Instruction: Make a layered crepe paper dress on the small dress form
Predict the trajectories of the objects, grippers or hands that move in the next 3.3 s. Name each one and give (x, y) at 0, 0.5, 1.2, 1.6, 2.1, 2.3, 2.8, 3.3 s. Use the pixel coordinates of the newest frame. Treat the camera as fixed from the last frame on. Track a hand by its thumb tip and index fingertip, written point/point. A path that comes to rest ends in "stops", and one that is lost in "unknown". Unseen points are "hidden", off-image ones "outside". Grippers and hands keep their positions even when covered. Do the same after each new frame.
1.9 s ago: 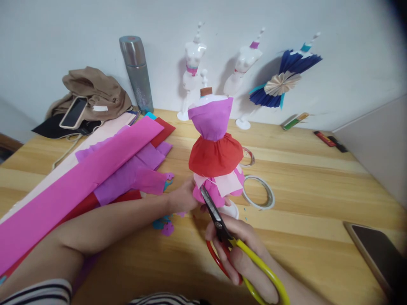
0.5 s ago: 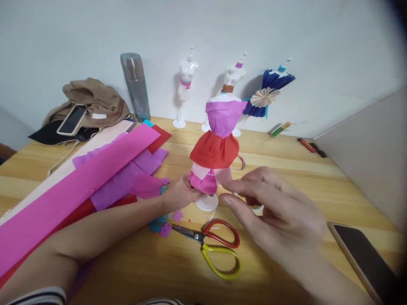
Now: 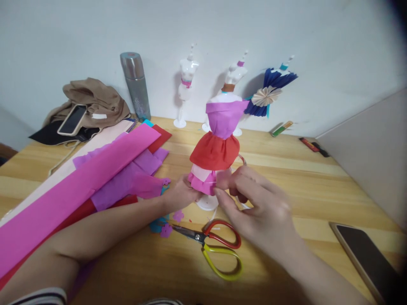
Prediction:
small dress form with purple, red and pink paper dress: (215, 152) (214, 148) (212, 143) (217, 153) (221, 155) stops
right hand: (222, 185)/(221, 198) (216, 199)/(211, 194) (235, 178)/(229, 178) (227, 173)/(228, 179) (233, 176)/(234, 185) (234, 176)/(237, 190) stops

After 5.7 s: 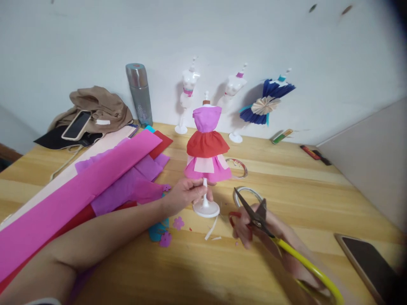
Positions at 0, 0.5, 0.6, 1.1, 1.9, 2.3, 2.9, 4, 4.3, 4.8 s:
small dress form with purple, red and pink paper dress: (207, 147) (210, 147) (210, 147) (216, 152) (215, 151) (214, 150) (217, 153) (217, 153) (215, 151) (214, 150)
scissors with red and yellow handles: hidden (254, 211) (254, 212) (254, 212) (258, 216) (257, 216) (253, 215) (252, 212) (253, 219) (254, 216)
left hand: (211, 186)/(211, 197) (211, 188)/(219, 190) (212, 189)/(219, 192) (216, 196)/(212, 208) (214, 195)/(221, 199) (214, 193)/(221, 197) (217, 198)/(222, 204) (217, 198)/(222, 206) (215, 197)/(221, 203) (215, 196)/(222, 201)

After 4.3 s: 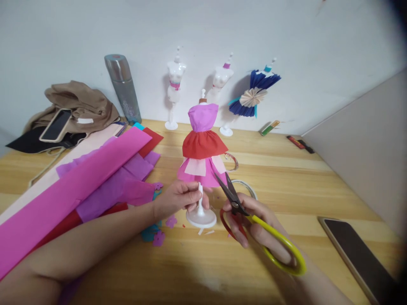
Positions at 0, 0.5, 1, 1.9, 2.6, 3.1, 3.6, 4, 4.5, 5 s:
small dress form with purple, red and pink paper dress: (203, 147) (203, 146) (206, 150) (207, 152) (208, 152) stops
left hand: (205, 193)/(212, 198) (205, 192)/(213, 196) (208, 197)/(213, 203) (212, 199)/(206, 210) (210, 201)/(212, 209) (210, 200)/(211, 208) (210, 201)/(211, 209) (209, 201)/(209, 211) (211, 203)/(209, 212) (211, 204)/(207, 214)

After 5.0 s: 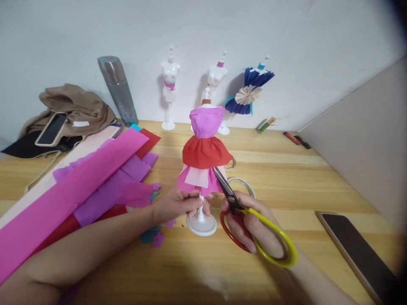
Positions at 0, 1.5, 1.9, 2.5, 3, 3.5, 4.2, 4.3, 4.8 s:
scissors with red and yellow handles: (238, 209) (243, 211) (243, 211) (246, 210) (246, 210) (246, 211) (245, 212) (246, 212) (242, 211)
right hand: (245, 214)/(223, 214) (255, 216)/(226, 216) (257, 212)/(228, 217) (263, 209)/(232, 220) (263, 209)/(232, 218) (262, 209)/(231, 219) (262, 211)/(233, 222) (261, 211)/(233, 223) (254, 211)/(228, 217)

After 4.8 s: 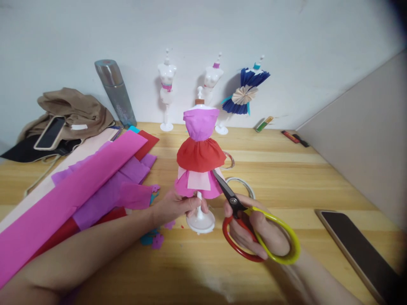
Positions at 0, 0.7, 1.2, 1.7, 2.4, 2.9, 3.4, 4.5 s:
small dress form with purple, red and pink paper dress: (200, 156) (190, 147) (193, 146) (201, 152) (201, 152) (197, 150) (198, 151) (207, 160)
scissors with red and yellow handles: (239, 211) (238, 218) (207, 245) (206, 240) stops
left hand: (205, 199)/(203, 213) (201, 188)/(202, 201) (197, 187)/(206, 188) (204, 196)/(202, 210) (203, 195)/(203, 208) (202, 193)/(208, 195) (204, 195)/(208, 199) (204, 202)/(204, 212)
right hand: (251, 211)/(226, 217) (250, 220)/(225, 226) (227, 256)/(205, 250) unknown

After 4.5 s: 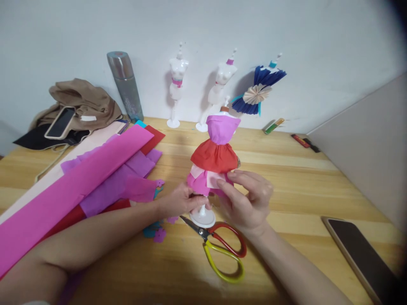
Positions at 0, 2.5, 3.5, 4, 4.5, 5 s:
small dress form with purple, red and pink paper dress: (214, 158) (207, 146) (205, 151) stops
right hand: (217, 186)/(214, 187) (209, 136)/(215, 128) (207, 142)/(214, 134) (205, 143)/(213, 137) (202, 148)/(207, 139) (203, 150)/(208, 141)

